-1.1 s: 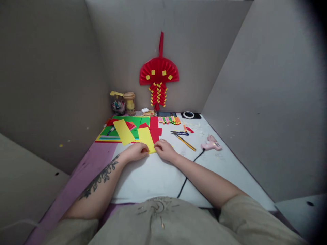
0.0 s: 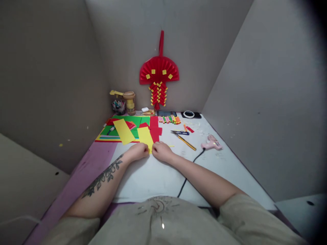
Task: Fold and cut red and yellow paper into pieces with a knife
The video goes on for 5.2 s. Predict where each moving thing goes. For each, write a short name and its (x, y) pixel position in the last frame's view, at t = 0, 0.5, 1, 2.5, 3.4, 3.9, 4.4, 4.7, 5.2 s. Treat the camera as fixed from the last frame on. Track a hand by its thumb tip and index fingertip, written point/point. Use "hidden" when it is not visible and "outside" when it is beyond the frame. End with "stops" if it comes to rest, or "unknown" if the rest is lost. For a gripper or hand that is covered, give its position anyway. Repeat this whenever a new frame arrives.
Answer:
yellow craft knife: (186, 142) (186, 142) (186, 142) (186, 142) (177, 139) (182, 142) stops
left hand: (146, 153)/(146, 154) (143, 153)/(149, 152) (143, 157)/(141, 160) (142, 154)/(143, 153) (145, 149)/(144, 151) (143, 155)/(144, 156) stops
right hand: (154, 150)/(154, 152) (158, 150)/(155, 148) (155, 150)/(151, 151) (160, 155)/(157, 156) (177, 141)/(175, 139) (171, 141)/(169, 139) (157, 151)/(156, 153) (155, 149)/(155, 152) (155, 150)/(155, 150)

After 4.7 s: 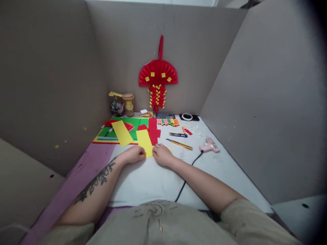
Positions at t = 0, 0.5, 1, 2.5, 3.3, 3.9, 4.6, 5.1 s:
dark blue thread snips: (178, 135) (178, 135) (178, 135) (178, 135) (179, 137) (193, 115) (156, 160) (159, 152)
right hand: (154, 151)/(154, 154) (154, 152)/(154, 153) (156, 153)/(153, 152) (181, 140)/(180, 138) (179, 139)/(177, 136) (194, 112)/(195, 114) (156, 161)/(150, 158) (157, 154)/(154, 147)

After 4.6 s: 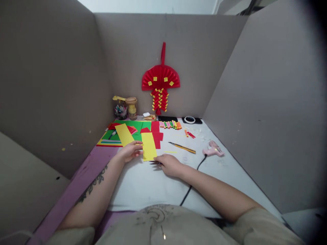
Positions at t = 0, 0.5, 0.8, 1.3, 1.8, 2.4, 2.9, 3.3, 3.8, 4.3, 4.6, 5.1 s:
short yellow paper sheet: (149, 146) (148, 139) (154, 142) (157, 141) (157, 142) (158, 143) (158, 144) (158, 143) (157, 144) (158, 143) (155, 139) (158, 142)
dark blue thread snips: (159, 163) (162, 155) (170, 146) (174, 144) (167, 146) (164, 151) (164, 151) (164, 151) (164, 151) (177, 137) (178, 141) (182, 142)
left hand: (143, 148)/(143, 145) (144, 145)/(146, 139) (150, 147)/(152, 142) (155, 150)/(153, 144) (152, 147)/(147, 142) (155, 150)/(150, 145) (156, 150)/(150, 146) (156, 150)/(150, 146) (155, 150)/(150, 146) (153, 148)/(151, 143) (147, 145)/(148, 142) (154, 152)/(155, 148)
right hand: (159, 165)/(153, 162) (160, 158)/(157, 151) (162, 150)/(165, 144) (163, 147)/(167, 145) (165, 149)/(164, 145) (162, 153)/(161, 150) (162, 153)/(160, 151) (162, 153)/(161, 151) (162, 152)/(161, 152) (174, 139)/(173, 137) (176, 140)/(175, 139) (161, 150)/(158, 145)

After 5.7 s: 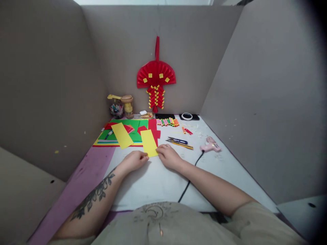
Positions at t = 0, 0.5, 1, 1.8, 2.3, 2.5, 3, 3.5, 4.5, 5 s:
yellow craft knife: (181, 144) (181, 144) (181, 144) (171, 144) (165, 152) (165, 151) (164, 153) (164, 153) (160, 157) (155, 158)
left hand: (148, 157)/(147, 159) (147, 165)/(148, 160) (149, 158)/(144, 161) (142, 154)/(145, 153) (143, 155)/(150, 155) stops
right hand: (160, 154)/(155, 150) (156, 162)/(151, 156) (173, 146)/(169, 142) (172, 146)/(169, 145) (166, 152)/(165, 151) (166, 152)/(164, 151) (166, 152)/(164, 152) (166, 154)/(163, 153) (160, 157)/(159, 157) (156, 158)/(155, 158)

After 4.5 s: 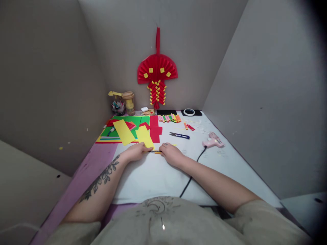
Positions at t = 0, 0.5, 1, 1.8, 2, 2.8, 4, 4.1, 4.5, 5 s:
yellow craft knife: (161, 153) (157, 154) (153, 161) (155, 163) stops
thin yellow paper strip: hidden hidden hidden (158, 149) (170, 139) (172, 140) stops
right hand: (162, 153)/(160, 153) (158, 154)/(157, 154) (155, 161)/(152, 161) (165, 146)/(162, 147) (174, 139)/(172, 139) (178, 142)/(175, 145) (155, 150)/(154, 152) (154, 149)/(153, 151) (154, 147)/(154, 149) (155, 146)/(155, 148)

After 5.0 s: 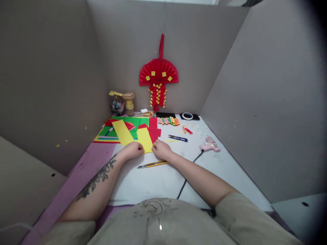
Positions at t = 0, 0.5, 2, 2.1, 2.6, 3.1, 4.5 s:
left hand: (143, 151)/(141, 154) (142, 152)/(142, 154) (140, 153)/(142, 151) (139, 153)/(142, 150) (143, 153)/(148, 154) (140, 152)/(140, 153) (145, 154)/(142, 156)
right hand: (154, 147)/(154, 149) (153, 147)/(153, 149) (149, 158)/(142, 154) (151, 158)/(145, 154) (159, 154)/(156, 156) (157, 151)/(153, 149) (155, 149)/(153, 147)

